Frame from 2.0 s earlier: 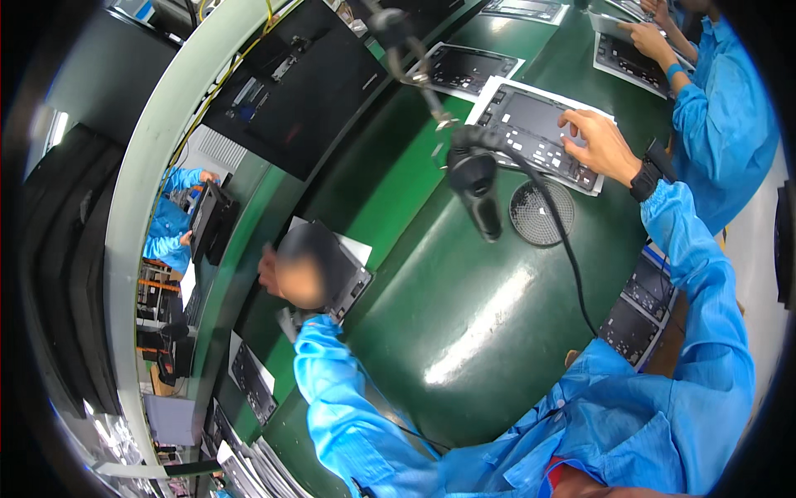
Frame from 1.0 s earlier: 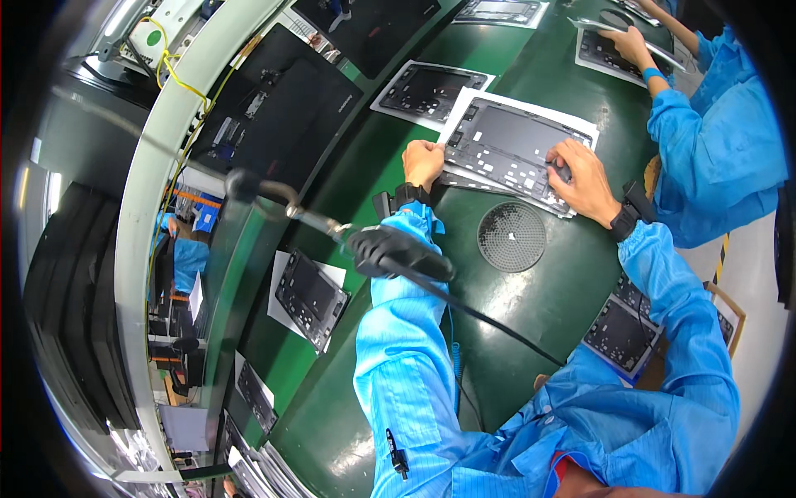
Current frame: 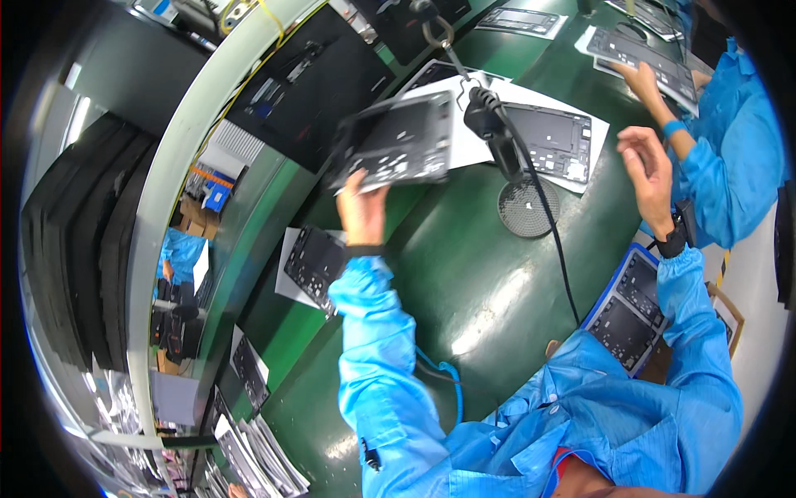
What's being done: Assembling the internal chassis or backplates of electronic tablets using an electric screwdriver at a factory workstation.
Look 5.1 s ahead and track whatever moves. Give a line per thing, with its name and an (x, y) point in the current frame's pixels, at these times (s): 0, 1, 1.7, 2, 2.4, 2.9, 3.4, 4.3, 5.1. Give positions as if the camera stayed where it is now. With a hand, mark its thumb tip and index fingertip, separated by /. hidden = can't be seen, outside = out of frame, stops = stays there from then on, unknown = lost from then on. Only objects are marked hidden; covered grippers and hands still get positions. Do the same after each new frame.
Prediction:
black electric screwdriver: (494, 131) (552, 112) (554, 124) (554, 122) (551, 121) (469, 205) (464, 210) (460, 217) (572, 124)
tablet backplate on white sheet: (393, 141) (496, 301) (508, 314) (509, 314) (510, 318) (518, 316) (520, 315) (520, 319) (510, 318)
left hand: (367, 169)/(368, 166) (462, 279)/(430, 255) (464, 289)/(450, 275) (464, 290)/(449, 276) (464, 289)/(449, 276) (461, 285)/(452, 274) (462, 283)/(452, 274) (461, 284)/(451, 274) (454, 290)/(447, 280)
right hand: (625, 157)/(621, 138) (524, 114)/(520, 112) (526, 121)/(525, 129) (526, 122)/(524, 130) (523, 123)/(521, 127) (424, 229)/(427, 223) (423, 230)/(431, 239) (416, 244)/(427, 250) (543, 123)/(540, 127)

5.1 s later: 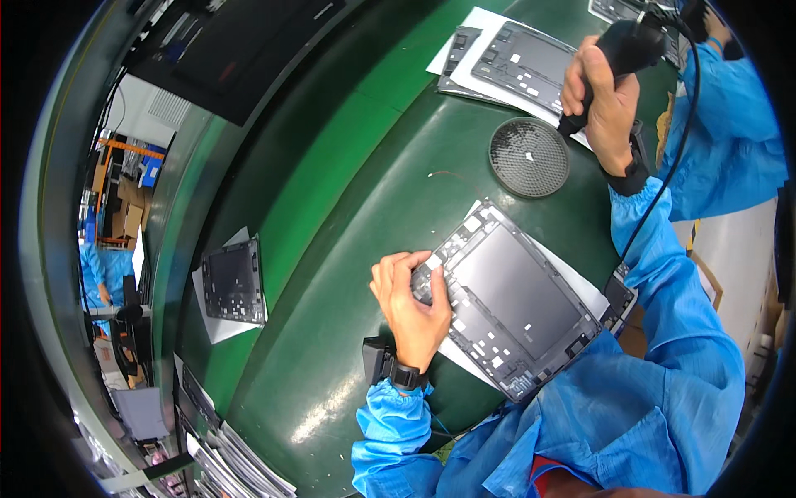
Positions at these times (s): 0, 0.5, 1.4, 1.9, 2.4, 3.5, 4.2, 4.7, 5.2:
black electric screwdriver: (616, 60) (606, 55) (352, 276) (350, 280) (341, 293) (339, 291) (652, 81) stops
tablet backplate on white sheet: (510, 303) (508, 298) (478, 346) (475, 349) (470, 355) (476, 357) (510, 358) (478, 319) (286, 197)
tablet backplate on white sheet: (529, 65) (529, 65) (529, 65) (529, 65) (529, 65) (529, 65) (529, 65) (529, 65) (575, 67)
left hand: (436, 271)/(427, 258) (434, 272)/(424, 261) (444, 263)/(418, 259) (444, 263)/(417, 259) (443, 263)/(417, 257) (444, 261)/(421, 257) (400, 291)/(395, 292) (383, 284)/(365, 270) (217, 202)/(206, 201)
right hand: (587, 47)/(576, 53) (572, 49)/(564, 53) (363, 229)/(383, 241) (360, 235)/(380, 243) (358, 249)/(373, 251) (359, 243)/(372, 244) (539, 248)/(537, 225) (556, 229)/(558, 201) (611, 142)/(615, 131)

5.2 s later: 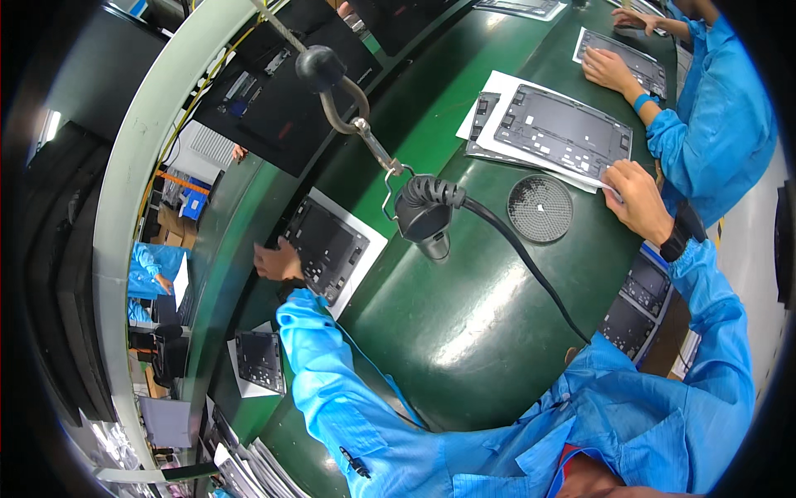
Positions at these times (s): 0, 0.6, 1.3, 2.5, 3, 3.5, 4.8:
black electric screwdriver: (424, 218) (424, 218) (516, 91) (593, 112) (592, 118) (596, 117) (599, 121)
tablet backplate on white sheet: (326, 249) (302, 287) stops
tablet backplate on white sheet: (563, 131) (559, 104) (469, 330) (518, 332) stops
left hand: (260, 250)/(250, 247) (513, 114)/(518, 114) (424, 363)/(422, 349) (455, 306)/(449, 296) stops
right hand: (604, 188)/(605, 178) (599, 237)/(601, 224) (488, 107)/(489, 90) (557, 120)/(558, 134) (558, 122)/(558, 135) stops

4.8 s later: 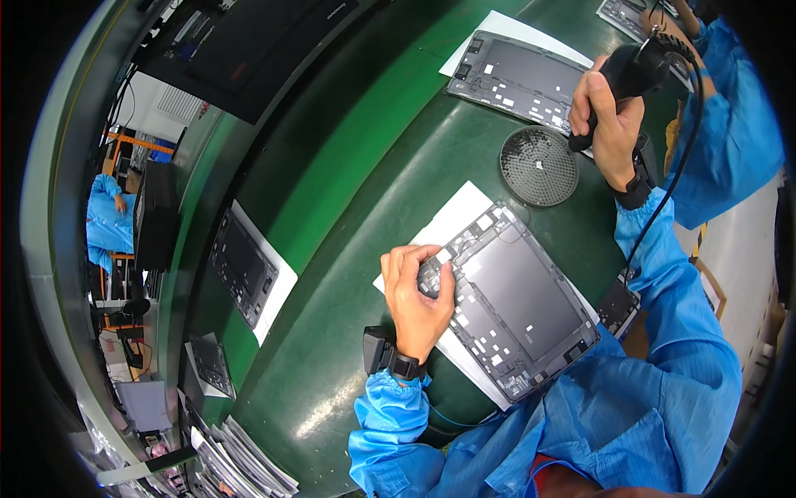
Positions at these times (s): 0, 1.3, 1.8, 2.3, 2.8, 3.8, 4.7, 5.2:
black electric screwdriver: (622, 81) hidden (635, 169) (520, 149) (486, 148) (485, 162) (653, 97) (646, 96)
tablet backplate on white sheet: (512, 303) (520, 317) (520, 317) (515, 312) (516, 310) (516, 313) (512, 304) (510, 303)
left hand: (444, 265)/(437, 253) (505, 241)/(495, 235) (504, 241)/(492, 236) (467, 260)/(440, 233) (455, 257)/(443, 245) (455, 257)/(443, 246) (446, 267)/(436, 255) (444, 267)/(434, 254)

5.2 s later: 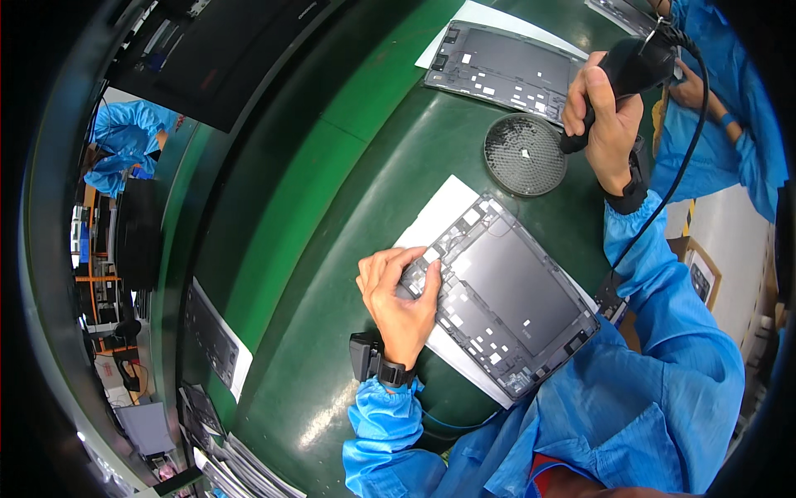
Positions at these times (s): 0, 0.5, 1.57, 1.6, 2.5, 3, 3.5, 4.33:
black electric screwdriver: (624, 77) (625, 74) (429, 166) (428, 167) (428, 173) (428, 171) (426, 33) (426, 33)
tablet backplate on white sheet: (502, 298) (498, 305) (488, 331) (487, 332) (478, 343) (479, 342) (498, 321) (264, 240)
left hand: (432, 266)/(422, 254) (432, 265)/(421, 254) (440, 258)/(412, 256) (440, 258)/(412, 256) (440, 257)/(412, 258) (439, 259)/(414, 258) (378, 284)/(358, 275) (213, 232)/(200, 236)
right hand: (588, 67)/(579, 75) (584, 65)/(570, 65) (356, 230)/(372, 235) (356, 231)/(371, 236) (354, 245)/(370, 244) (355, 240)/(371, 239) (527, 198)/(529, 161) (422, 37)/(427, 16)

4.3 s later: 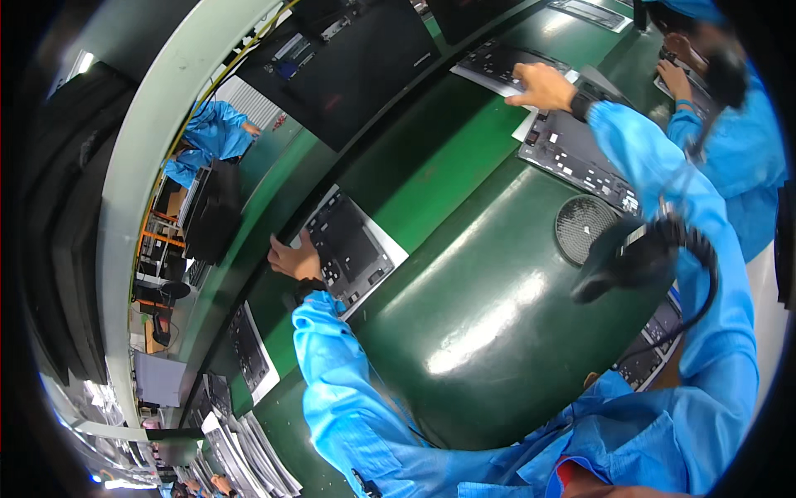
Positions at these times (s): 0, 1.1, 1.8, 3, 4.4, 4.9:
black electric screwdriver: (626, 259) (613, 108) (654, 137) (659, 132) (567, 173) (570, 178)
tablet backplate on white sheet: (346, 249) (336, 265) stops
tablet backplate on white sheet: (504, 67) (493, 296) (559, 335) (560, 332) (556, 341) (556, 342)
left hand: (300, 229)/(286, 228) (457, 321)/(459, 306) (505, 289)/(502, 276) stops
right hand: (515, 102)/(521, 83) (615, 117)/(606, 94) (633, 136)/(629, 134) (629, 142)/(624, 142) (501, 228)/(501, 222) (497, 235)/(502, 233)

